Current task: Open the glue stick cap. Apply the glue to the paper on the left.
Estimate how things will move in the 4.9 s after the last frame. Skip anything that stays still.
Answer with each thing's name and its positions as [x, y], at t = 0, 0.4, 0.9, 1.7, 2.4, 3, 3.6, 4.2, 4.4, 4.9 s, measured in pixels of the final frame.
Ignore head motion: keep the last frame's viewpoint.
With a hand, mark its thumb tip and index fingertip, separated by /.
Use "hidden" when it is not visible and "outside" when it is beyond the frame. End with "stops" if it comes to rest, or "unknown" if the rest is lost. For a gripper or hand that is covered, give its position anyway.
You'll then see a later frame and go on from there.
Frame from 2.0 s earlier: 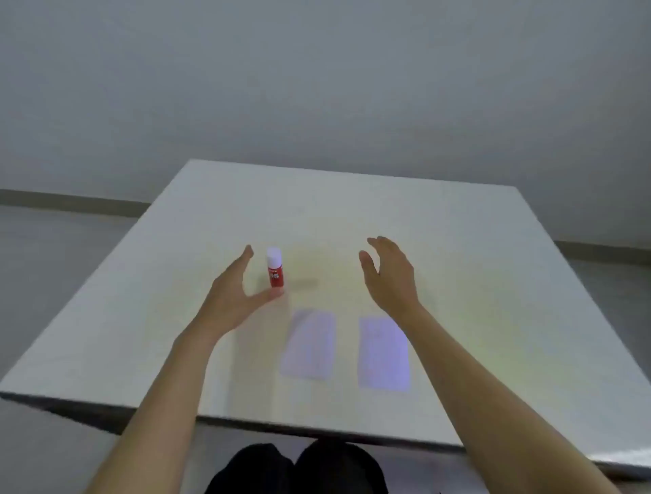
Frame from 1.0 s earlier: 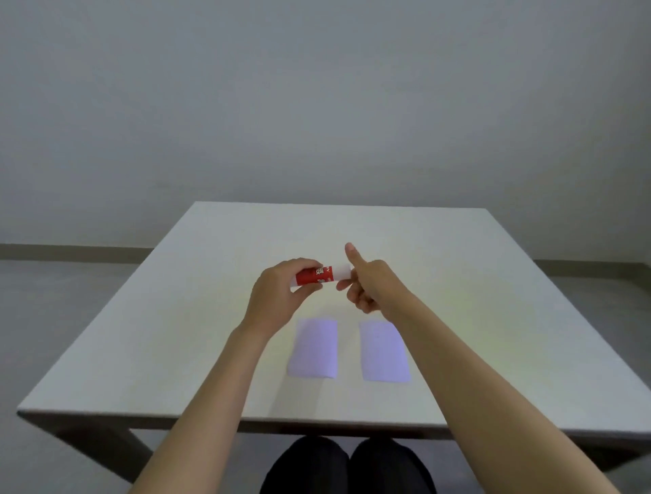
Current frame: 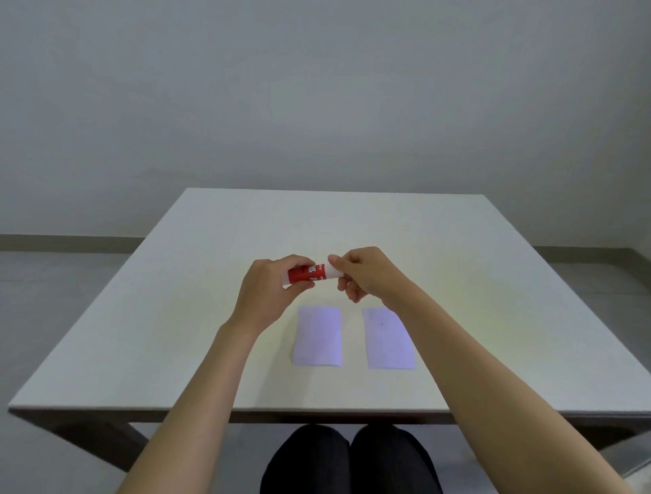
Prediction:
red glue stick: [306, 274] [291, 267] [313, 275] [324, 266] [343, 274] [330, 301] [334, 302] [342, 309] [329, 339] [346, 349]
white glue stick cap: [334, 270] [408, 272] [415, 289] stops
left hand: [312, 281]/[313, 265] [291, 266]/[299, 254] [311, 269]/[313, 256] [323, 261]/[324, 255] [311, 284]/[306, 258] [313, 353]/[311, 299] stops
right hand: [329, 257]/[332, 272] [408, 274]/[406, 267] [409, 285]/[420, 253] [344, 274]/[335, 283] [354, 274]/[352, 281] [329, 299]/[329, 301] [334, 298]/[333, 302] [343, 310]/[340, 307] [327, 340]/[322, 335] [345, 345]/[341, 345]

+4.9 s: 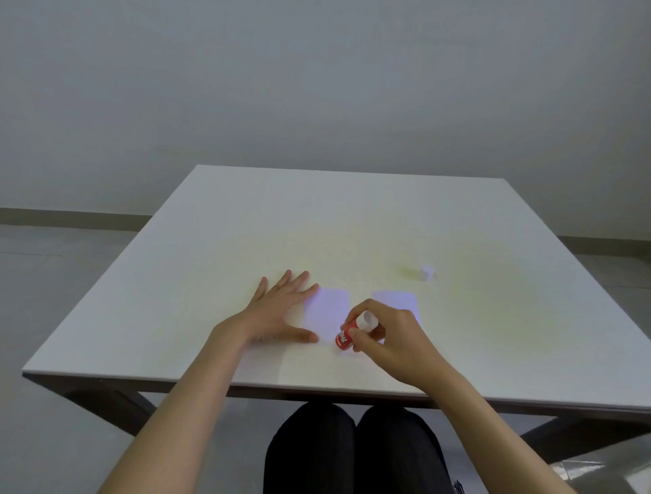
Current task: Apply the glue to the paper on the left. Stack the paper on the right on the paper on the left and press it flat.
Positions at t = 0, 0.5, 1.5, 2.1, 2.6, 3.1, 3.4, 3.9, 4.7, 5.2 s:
red glue stick: [353, 331] [333, 306] [382, 279] [309, 253] [282, 248] [281, 255] stops
small pale paper sheet: [327, 317] [327, 317] [327, 317] [327, 317] [327, 317] [327, 317] [317, 319] [307, 348] [375, 270] [408, 304]
left hand: [318, 336]/[317, 281] [318, 336]/[318, 281] [320, 328]/[320, 278] [318, 252]/[320, 264] [285, 246]/[288, 258] [285, 252]/[288, 257] [291, 255]/[279, 246] [281, 254]/[238, 234] [356, 279]/[356, 286] [386, 303]/[376, 309]
right hand: [352, 327]/[347, 326] [333, 303]/[330, 303] [393, 279]/[386, 277] [327, 284]/[333, 271] [314, 344]/[316, 314] [321, 360]/[326, 353] [317, 365]/[325, 353] [309, 391]/[322, 386] [398, 296]/[400, 295] [420, 314]/[425, 321]

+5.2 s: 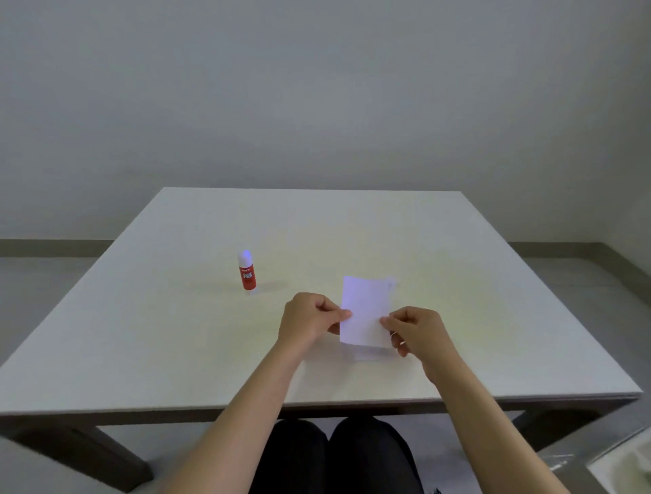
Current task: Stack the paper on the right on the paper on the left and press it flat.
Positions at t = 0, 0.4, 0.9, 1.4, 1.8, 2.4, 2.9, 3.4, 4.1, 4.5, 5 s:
small pale paper sheet: [365, 313] [365, 322] [368, 324] [367, 328] [368, 329] [357, 326] [312, 325] stops
left hand: [350, 314]/[340, 321] [348, 328]/[338, 335] [350, 331]/[339, 337] [348, 335]/[338, 338] [357, 333]/[350, 295] [347, 349]/[346, 303] [314, 349]/[314, 297] [314, 349]/[313, 296] [312, 349]/[309, 293] stops
right hand: [383, 323]/[387, 329] [382, 330]/[386, 336] [383, 334]/[389, 337] [386, 338]/[392, 341] [383, 335]/[392, 331] [382, 327]/[378, 333] [316, 336]/[321, 301] [316, 336]/[319, 299] [307, 342]/[296, 313] [306, 348]/[306, 310] [320, 331]/[323, 296]

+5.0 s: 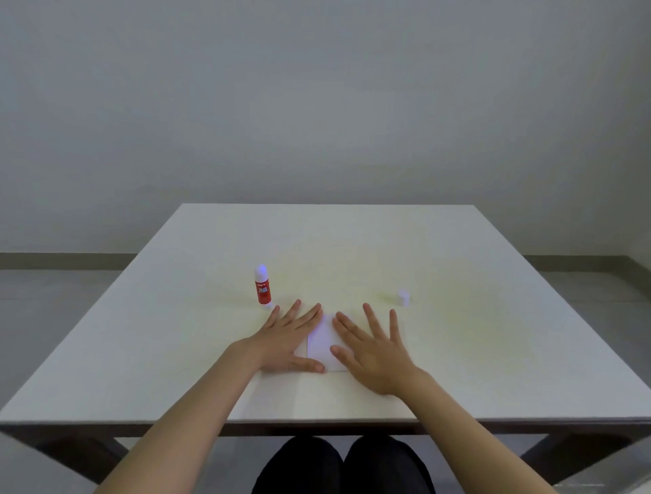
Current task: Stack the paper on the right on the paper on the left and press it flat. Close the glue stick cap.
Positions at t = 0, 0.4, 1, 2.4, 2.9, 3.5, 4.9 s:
red glue stick: [263, 287] [263, 287] [263, 287] [323, 273] [326, 270] [330, 270] [301, 289]
white glue stick cap: [403, 298] [403, 298] [403, 298] [403, 298] [403, 298] [403, 298] [385, 292]
left hand: [325, 368]/[321, 307] [326, 366]/[321, 306] [323, 350]/[315, 299] [332, 274]/[334, 267] [338, 266]/[337, 262] [342, 268]/[340, 263] [310, 295]/[311, 278]
right hand: [334, 346]/[337, 311] [337, 346]/[341, 309] [338, 351]/[339, 315] [324, 303]/[339, 299] [330, 297]/[338, 298] [332, 297]/[348, 296] [385, 296]/[381, 279]

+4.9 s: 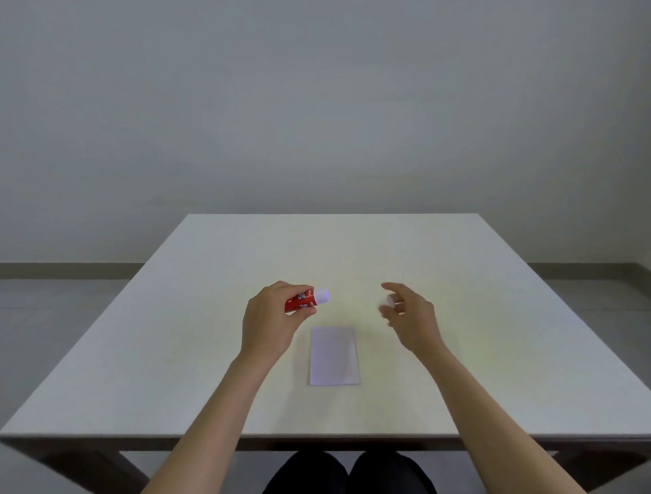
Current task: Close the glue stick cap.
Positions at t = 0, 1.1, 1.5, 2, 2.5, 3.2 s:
red glue stick: [303, 300] [320, 317] [320, 320] [319, 314] [280, 286] [283, 304]
white glue stick cap: [389, 303] [338, 307] [338, 310] [333, 301] [275, 269] [280, 286]
left hand: [313, 307]/[313, 289] [327, 329]/[327, 316] [328, 330]/[329, 319] [327, 321]/[326, 316] [280, 283]/[280, 286] [285, 305]/[285, 304]
right hand: [388, 307]/[384, 290] [344, 292]/[336, 294] [332, 290]/[363, 310] [323, 307]/[328, 297] [347, 301]/[368, 321] [354, 313]/[372, 329]

